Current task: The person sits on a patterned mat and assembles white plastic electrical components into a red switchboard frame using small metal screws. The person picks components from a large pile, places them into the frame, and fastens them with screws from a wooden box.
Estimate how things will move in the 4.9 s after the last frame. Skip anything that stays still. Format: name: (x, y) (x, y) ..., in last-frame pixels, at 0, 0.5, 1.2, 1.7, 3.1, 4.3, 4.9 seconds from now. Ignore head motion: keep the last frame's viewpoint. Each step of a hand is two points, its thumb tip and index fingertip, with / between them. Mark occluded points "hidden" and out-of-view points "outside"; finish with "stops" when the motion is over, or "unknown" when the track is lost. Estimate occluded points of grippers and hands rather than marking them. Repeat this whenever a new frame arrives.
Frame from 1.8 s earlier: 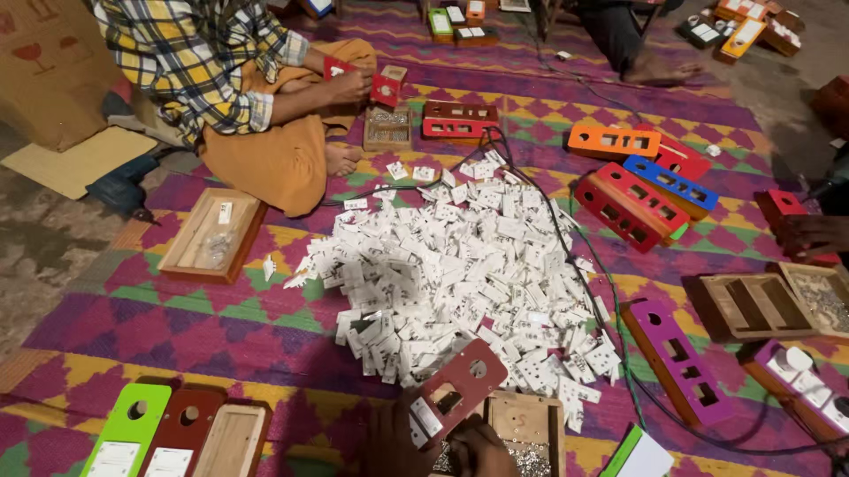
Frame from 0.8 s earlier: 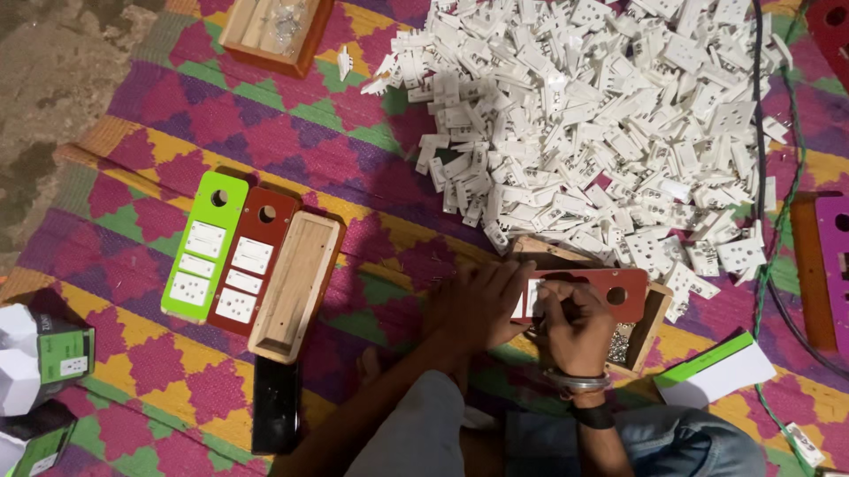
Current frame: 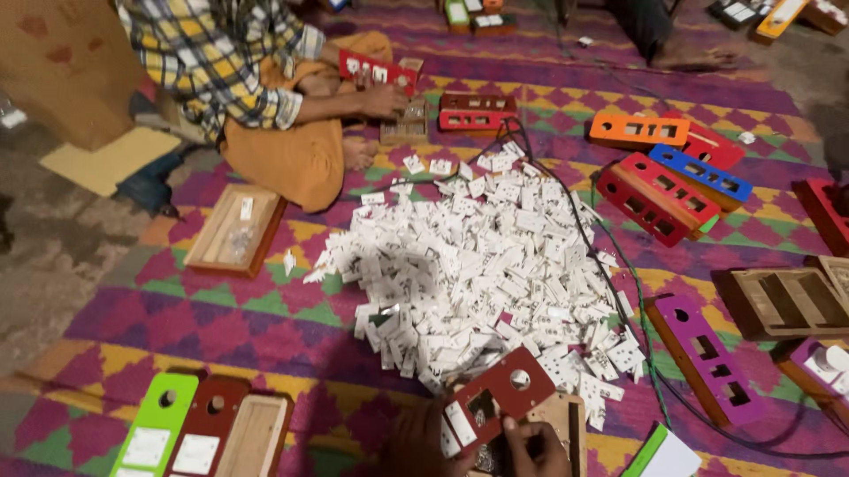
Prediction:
dark red switchboard faceplate: (494, 401) (515, 415) (470, 375) (485, 379) (481, 383) (462, 379) (461, 379)
left hand: (477, 439)/(453, 390) (482, 460)/(494, 434) (411, 394)/(442, 377) (421, 398)/(446, 380) (445, 431)/(446, 387) (434, 419)/(441, 386) (434, 420)/(440, 388)
right hand: (506, 415)/(513, 425) (540, 402)/(525, 402) (560, 422)/(560, 420) (520, 455)/(522, 440) (474, 410)/(473, 408) (461, 412)/(463, 406) (458, 415)/(463, 405)

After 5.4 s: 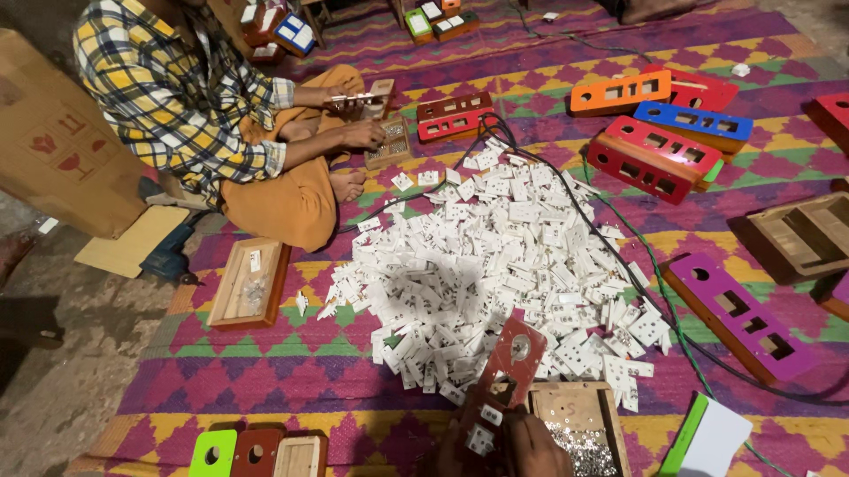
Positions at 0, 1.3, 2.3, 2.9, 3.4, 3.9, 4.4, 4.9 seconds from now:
dark red switchboard faceplate: (503, 387) (503, 389) (518, 390) (517, 390) (519, 388) (523, 390) (520, 387) (500, 376)
left hand: (476, 429)/(480, 397) (479, 433)/(477, 388) (500, 453)/(484, 414) (504, 454)/(480, 408) (468, 428)/(492, 409) (504, 453)/(487, 411) (508, 458)/(482, 411) (452, 416)/(484, 394)
right hand: (504, 443)/(504, 412) (506, 437)/(508, 423) (522, 429)/(530, 429) (521, 428)/(528, 427) (524, 431)/(525, 423) (527, 427)/(534, 429) (527, 425)/(535, 426) (526, 456)/(517, 425)

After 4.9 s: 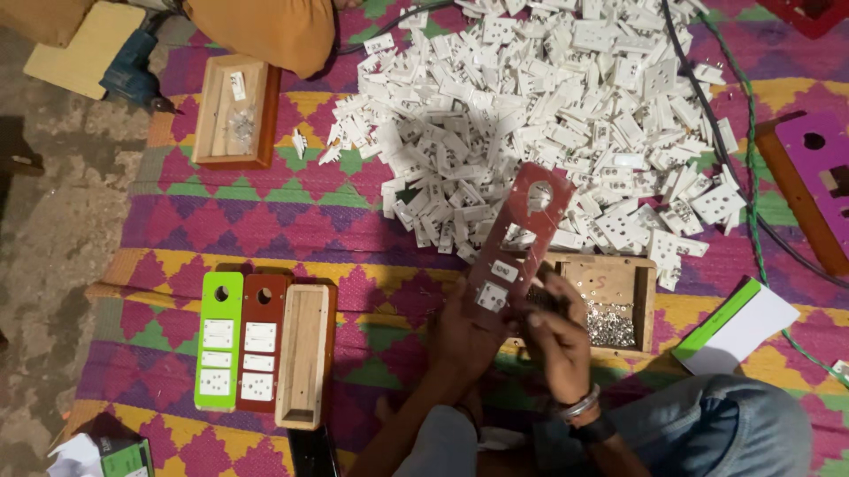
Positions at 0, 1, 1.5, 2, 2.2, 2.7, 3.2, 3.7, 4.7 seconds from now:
dark red switchboard faceplate: (519, 241) (544, 264) (561, 272) (568, 275) (568, 271) (568, 271) (577, 269) (583, 263) (453, 255)
left hand: (462, 275)/(499, 258) (512, 326)/(488, 285) (518, 300)/(525, 281) (520, 299)/(537, 289) (518, 299)/(535, 288) (521, 309)/(530, 294) (522, 303)/(537, 291) (523, 300)/(540, 288) (454, 300)/(409, 257)
right hand: (532, 316)/(527, 289) (578, 322)/(584, 304) (575, 310)/(572, 303) (558, 300)/(556, 292) (557, 299)/(557, 291) (557, 297)/(560, 290) (563, 283)/(567, 284) (568, 286)/(575, 290) (616, 208)/(618, 214)

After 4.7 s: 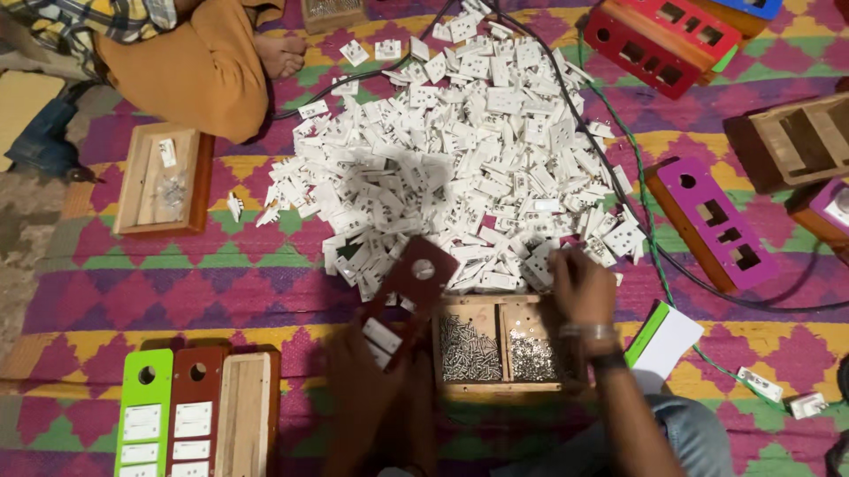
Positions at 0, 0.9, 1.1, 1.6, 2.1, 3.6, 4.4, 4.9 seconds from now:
dark red switchboard faceplate: (403, 303) (474, 308) (500, 310) (520, 314) (468, 294) (503, 310) (508, 308) (483, 298)
white plastic switch module: hidden (542, 284) (535, 314) (497, 326) (456, 306) (484, 321) (490, 321) (465, 316)
left hand: (408, 348)/(358, 310) (457, 348)/(430, 297) (469, 357)/(451, 297) (484, 366)/(466, 297) (457, 338)/(423, 291) (472, 360)/(447, 298) (474, 367)/(447, 303) (470, 353)/(428, 303)
right hand: (548, 245)/(551, 250) (550, 304)/(554, 279) (553, 324)/(551, 305) (505, 331)/(511, 310) (496, 347)/(496, 337) (508, 341)/(503, 338) (501, 334)/(511, 324) (550, 329)/(560, 323)

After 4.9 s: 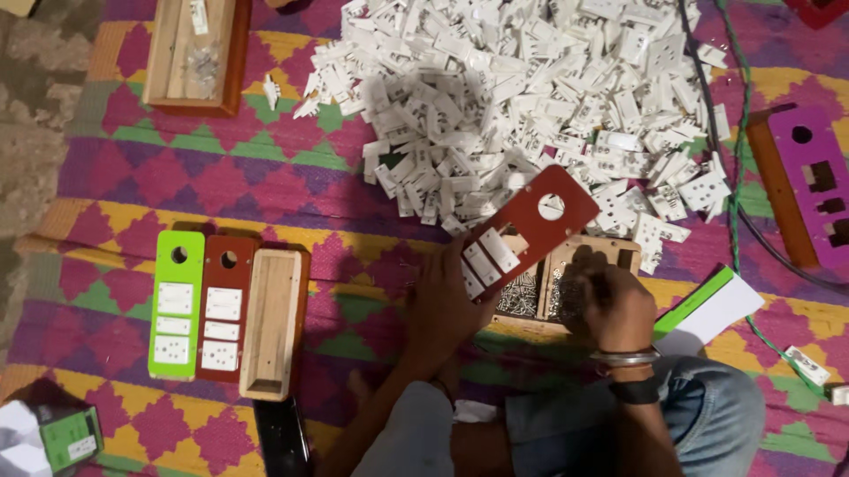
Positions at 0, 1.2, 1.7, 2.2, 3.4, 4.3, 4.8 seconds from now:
dark red switchboard faceplate: (521, 236) (524, 251) (534, 256) (526, 244) (524, 250) (516, 237) (503, 237)
white plastic switch module: (499, 250) (504, 261) (512, 266) (506, 254) (508, 260) (502, 245) (488, 246)
white plastic switch module: hidden (588, 269) (530, 256) (522, 245) (523, 251) (516, 237) (503, 237)
left hand: (497, 288)/(463, 231) (489, 298)/(466, 240) (494, 307)/(476, 238) (494, 289)/(464, 233) (492, 298)/(470, 238) (491, 284)/(457, 231) (490, 279)/(449, 232)
right hand: (581, 278)/(594, 274) (618, 258)/(607, 250) (545, 285)/(539, 271) (555, 286)/(554, 274) (541, 270)/(543, 263) (564, 265)/(568, 263) (517, 289)/(516, 281)

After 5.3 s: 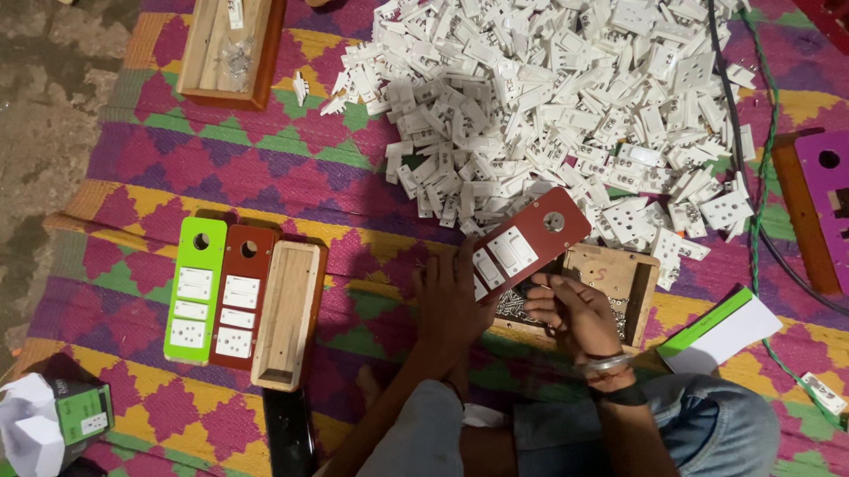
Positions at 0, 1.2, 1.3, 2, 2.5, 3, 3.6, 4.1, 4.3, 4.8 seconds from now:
dark red switchboard faceplate: (523, 245) (558, 284) (558, 284) (532, 251) (535, 250) (560, 274) (555, 264) (566, 283) (554, 288) (558, 289)
white plastic switch module: (505, 254) (543, 289) (543, 290) (516, 260) (519, 259) (539, 283) (535, 273) (546, 285) (537, 296) (542, 296)
white plastic switch module: (520, 246) (559, 285) (558, 286) (531, 253) (533, 252) (541, 258) (551, 266) (562, 278) (554, 285) (558, 287)
left hand: (501, 289)/(467, 238) (502, 313)/(513, 258) (505, 314)/(514, 259) (498, 300)/(478, 241) (502, 298)/(480, 240) (505, 322)/(509, 252) (513, 313)/(499, 245) (529, 363)/(559, 299) (525, 358)/(559, 301) (514, 362)/(567, 299)
right hand: (555, 281)/(536, 280) (562, 274)/(565, 270) (562, 273)/(567, 269) (517, 306)/(524, 290) (547, 298)/(549, 292) (550, 274)/(546, 268) (622, 263)/(636, 250) (625, 261)/(627, 241) (616, 265)/(615, 246) (618, 260)/(614, 243)

